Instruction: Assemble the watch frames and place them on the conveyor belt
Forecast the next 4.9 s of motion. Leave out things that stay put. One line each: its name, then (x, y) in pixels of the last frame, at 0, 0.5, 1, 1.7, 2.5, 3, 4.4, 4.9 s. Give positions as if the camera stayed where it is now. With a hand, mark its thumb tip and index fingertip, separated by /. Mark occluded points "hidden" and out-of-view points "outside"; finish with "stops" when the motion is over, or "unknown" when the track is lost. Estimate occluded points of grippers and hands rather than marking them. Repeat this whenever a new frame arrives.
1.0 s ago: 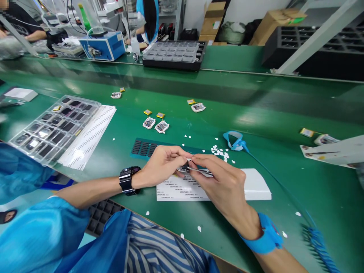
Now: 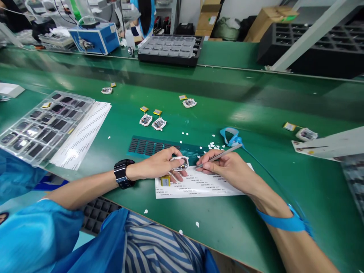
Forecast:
metal tweezers: (217, 156) (212, 154) (225, 149) (241, 164) (238, 168) (224, 151) (219, 151) (215, 153)
white watch frame with battery: (180, 163) (182, 164) (183, 161) (180, 150) (178, 151) (156, 131) (172, 149) (172, 148)
left hand: (190, 161)/(182, 160) (190, 161)/(182, 160) (188, 160)/(189, 156) (188, 155)/(189, 139) (189, 162)/(183, 142) (174, 138)/(167, 126) (183, 142)/(194, 141) (184, 145)/(193, 140)
right hand: (199, 164)/(201, 165) (191, 164)/(197, 167) (206, 154)/(211, 157) (204, 155)/(211, 158) (196, 157)/(206, 159) (195, 148)/(201, 149) (186, 153)/(188, 154) (184, 154)/(186, 154)

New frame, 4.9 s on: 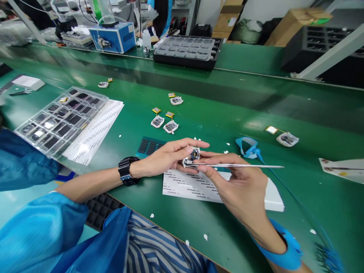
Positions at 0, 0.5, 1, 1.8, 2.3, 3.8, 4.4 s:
metal tweezers: (235, 165) (247, 163) (249, 171) (241, 153) (239, 152) (212, 148) (252, 151)
white watch frame with battery: (192, 157) (190, 154) (189, 155) (145, 89) (137, 91) stops
white watch frame with battery: (176, 100) (176, 100) (176, 100) (176, 100) (168, 91) (178, 149) (184, 143)
left hand: (199, 152)/(209, 148) (193, 169)/(208, 147) (195, 168)/(205, 148) (154, 97)/(151, 87) (170, 102)/(167, 95) (180, 148)/(182, 146) (182, 142)/(188, 136)
right hand: (198, 162)/(200, 162) (209, 163)/(211, 161) (204, 165)/(206, 166) (215, 153)/(214, 153) (214, 152)/(213, 153) (188, 147)/(192, 150) (217, 150)/(218, 150)

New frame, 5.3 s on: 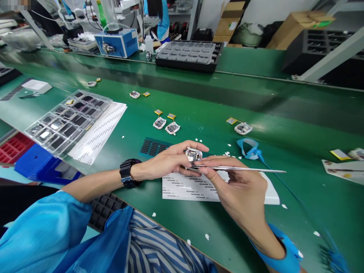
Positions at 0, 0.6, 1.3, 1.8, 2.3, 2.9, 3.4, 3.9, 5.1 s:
metal tweezers: (239, 168) (252, 167) (252, 173) (252, 174) (252, 173) (257, 182) (250, 183) (253, 180) (239, 156)
white watch frame with battery: (193, 155) (192, 156) (191, 156) (191, 157) (193, 158) (194, 160) (194, 161) (195, 160) (185, 161)
left hand: (194, 166)/(207, 151) (192, 169)/(206, 148) (198, 171)/(207, 150) (198, 170)/(208, 150) (202, 175)/(211, 151) (201, 179)/(215, 153) (199, 181)/(216, 155) (202, 180)/(214, 153) (196, 174)/(193, 155)
right hand: (199, 165)/(200, 166) (209, 166)/(211, 163) (206, 167)/(207, 167) (206, 167)/(207, 168) (206, 167)/(207, 167) (206, 171)/(207, 176) (203, 172)/(203, 177) (210, 171)/(210, 173) (215, 159)/(218, 160)

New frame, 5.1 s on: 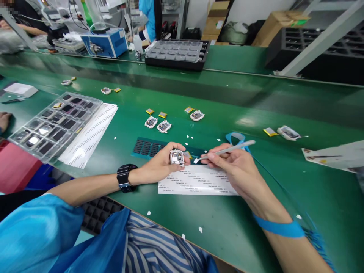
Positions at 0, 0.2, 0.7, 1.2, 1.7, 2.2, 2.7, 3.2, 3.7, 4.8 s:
metal tweezers: (226, 150) (232, 158) (229, 165) (231, 166) (252, 168) (219, 173) (210, 183) (213, 174) (229, 161) (201, 186)
white watch frame with battery: (177, 158) (178, 154) (175, 154) (174, 154) (175, 153) (192, 179) (183, 173) (183, 169) (181, 162) (184, 172)
left hand: (188, 170)/(185, 152) (193, 168)/(182, 148) (195, 167)/(181, 150) (196, 168)/(181, 150) (191, 161)/(184, 145) (196, 186)/(197, 172) (188, 171)/(190, 173) (184, 171)/(190, 171) (185, 162)/(190, 162) (187, 170)/(191, 172)
right hand: (204, 154)/(208, 155) (205, 152)/(209, 154) (194, 157)/(200, 160) (194, 157)/(201, 161) (207, 155)/(214, 159) (201, 164)/(192, 162) (201, 168)/(187, 168) (195, 165)/(190, 168) (211, 154)/(203, 153) (207, 167)/(191, 166)

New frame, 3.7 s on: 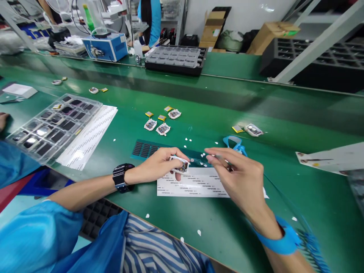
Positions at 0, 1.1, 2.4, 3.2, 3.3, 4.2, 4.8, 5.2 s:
metal tweezers: (226, 163) (200, 188) (217, 167) (203, 181) (200, 181) (217, 167) (214, 167) (223, 170)
white watch frame with battery: (180, 165) (182, 174) (183, 164) (183, 170) (182, 170) (142, 90) (125, 91) (125, 91)
white watch frame with battery: (175, 114) (175, 114) (175, 114) (175, 114) (175, 114) (175, 114) (154, 98) (181, 149)
left hand: (184, 164)/(188, 165) (185, 173)/(189, 175) (190, 164)/(192, 162) (186, 160)/(188, 166) (185, 161)/(189, 166) (147, 99)/(144, 98) (155, 101)/(153, 91) (186, 147)/(186, 143)
right hand: (209, 156)/(201, 156) (205, 169)/(190, 169) (190, 162)/(188, 160) (191, 166)/(187, 166) (192, 167)/(188, 168) (204, 156)/(201, 161) (206, 156)/(203, 159) (207, 156)/(203, 155)

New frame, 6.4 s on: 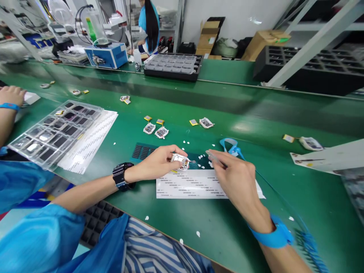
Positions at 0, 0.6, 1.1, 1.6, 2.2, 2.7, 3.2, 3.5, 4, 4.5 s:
metal tweezers: (219, 163) (203, 188) (215, 176) (223, 174) (221, 168) (204, 183) (235, 166) (213, 163) (211, 161) (210, 158)
white watch frame with battery: (180, 162) (182, 167) (185, 165) (185, 165) (183, 168) (183, 171) (180, 149) (170, 141) (174, 158) (174, 159)
left hand: (184, 165)/(187, 159) (188, 162)/(190, 162) (190, 167)/(190, 163) (190, 166)/(192, 163) (190, 168)/(190, 167) (189, 164)/(192, 169) (176, 148)/(184, 147) (175, 138)/(171, 140) (179, 154)/(176, 155) (177, 154)/(175, 155)
right hand: (213, 156)/(204, 155) (212, 169)/(193, 167) (196, 164)/(191, 164) (192, 163)/(192, 160) (191, 167)/(191, 169) (195, 167)/(188, 171) (233, 151)/(203, 173) (193, 170)/(195, 170) (192, 167)/(194, 169) (191, 165)/(195, 166)

